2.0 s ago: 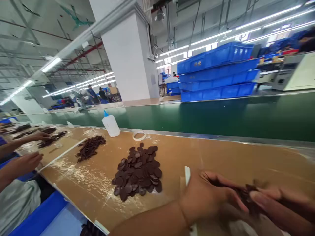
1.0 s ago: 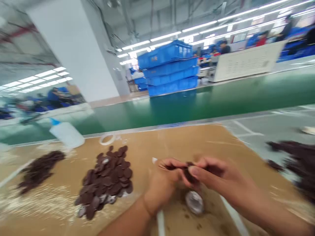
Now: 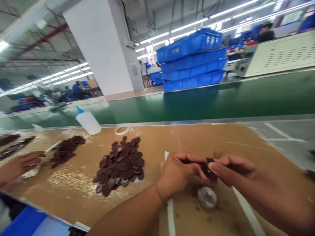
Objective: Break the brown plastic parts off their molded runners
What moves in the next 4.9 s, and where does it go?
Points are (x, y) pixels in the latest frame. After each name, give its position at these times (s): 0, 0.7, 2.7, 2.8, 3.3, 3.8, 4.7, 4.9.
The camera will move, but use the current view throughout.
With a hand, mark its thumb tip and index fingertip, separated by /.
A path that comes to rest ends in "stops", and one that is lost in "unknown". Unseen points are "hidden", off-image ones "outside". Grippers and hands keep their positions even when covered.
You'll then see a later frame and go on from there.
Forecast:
brown plastic figure on oval base: (209, 168) (217, 167) hidden hidden hidden hidden hidden hidden
small brown plastic figure: (310, 175) (310, 175) (310, 175) (310, 175) (310, 175) outside (212, 180) (210, 186)
left hand: (217, 170)/(204, 164) (221, 175)/(214, 162) unknown
right hand: (207, 168)/(214, 179) (215, 168)/(214, 165) unknown

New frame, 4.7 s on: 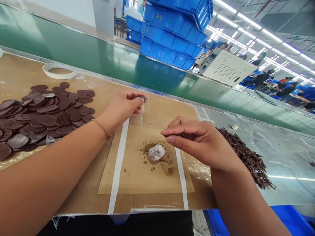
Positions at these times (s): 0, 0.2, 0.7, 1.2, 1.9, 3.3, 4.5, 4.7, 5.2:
brown oval plastic base: (143, 99) (142, 99) hidden hidden hidden (154, 97) (180, 119) (180, 119) (183, 121)
small brown plastic figure: (167, 137) (165, 141) (164, 141) (162, 141) (163, 141) (185, 129) (173, 125) (170, 125) (167, 127)
left hand: (146, 100)/(147, 97) (145, 99)/(146, 98) (143, 100)/(144, 98) (140, 98)/(139, 94) (141, 96)/(141, 95) (163, 102)/(161, 94) (186, 125)/(189, 113) (186, 127)/(190, 116) (189, 127)/(189, 117)
right hand: (166, 140)/(160, 136) (160, 142)/(157, 137) (156, 141)/(157, 139) (155, 141)/(157, 141) (155, 142)/(157, 141) (192, 117)/(190, 113) (195, 116)/(202, 106) (191, 118)/(195, 110) (192, 119)/(194, 114)

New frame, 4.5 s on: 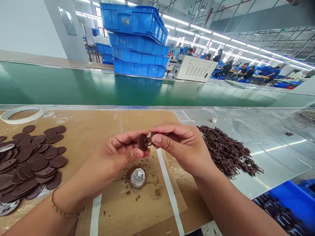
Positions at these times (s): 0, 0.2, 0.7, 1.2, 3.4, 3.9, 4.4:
brown oval plastic base: (143, 142) (143, 143) (142, 146) (138, 154) stops
small brown plastic figure: (152, 140) (149, 141) (145, 144) (141, 150) (142, 145) stops
left hand: (148, 148)/(151, 133) (149, 150)/(153, 136) (150, 150)/(152, 137) (148, 149)/(143, 155) unknown
right hand: (151, 139)/(152, 131) (149, 142)/(148, 135) (144, 147)/(148, 139) (138, 153)/(142, 147) (142, 149)/(147, 143) stops

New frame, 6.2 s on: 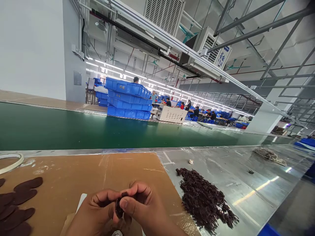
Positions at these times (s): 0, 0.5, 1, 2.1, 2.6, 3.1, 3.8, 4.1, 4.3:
brown oval plastic base: (119, 208) (116, 211) (121, 206) (127, 199) (126, 204) (126, 212) (126, 209) (127, 206) (124, 210)
small brown plastic figure: (123, 199) (121, 202) (125, 199) (130, 194) (131, 198) (134, 204) (132, 201) (131, 200) (127, 206)
left hand: (128, 198)/(121, 199) (131, 200)/(121, 208) (130, 202)/(123, 208) (131, 204)/(132, 188) (131, 206)/(128, 195) (134, 209)/(129, 198) (130, 203)/(127, 200) (130, 206)/(129, 194) (127, 205)/(127, 192)
right hand: (121, 202)/(128, 199) (121, 203)/(129, 200) (121, 202)/(127, 203) (136, 184)/(132, 190) (132, 202)/(132, 201) (133, 214)/(134, 218) (135, 203)/(130, 205) (133, 199)/(131, 203) (130, 205)/(131, 212)

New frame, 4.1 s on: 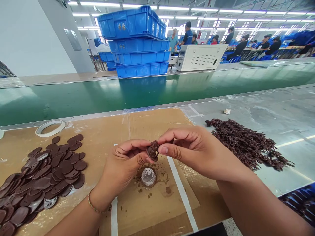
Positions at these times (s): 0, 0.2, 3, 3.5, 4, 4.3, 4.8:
brown oval plastic base: (151, 153) (148, 157) (144, 158) stops
small brown plastic figure: (154, 149) (152, 154) (149, 151) stops
right hand: (157, 148)/(155, 151) (154, 153)/(156, 159) (139, 160)/(159, 159) (140, 158)/(155, 156) (142, 157)/(156, 157) (144, 155)/(158, 158) (144, 156)/(158, 158)

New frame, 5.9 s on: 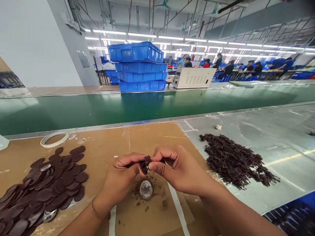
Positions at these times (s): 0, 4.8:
left hand: (146, 162)/(147, 160) (120, 140)/(116, 140)
right hand: (144, 165)/(154, 172) (212, 138)/(214, 140)

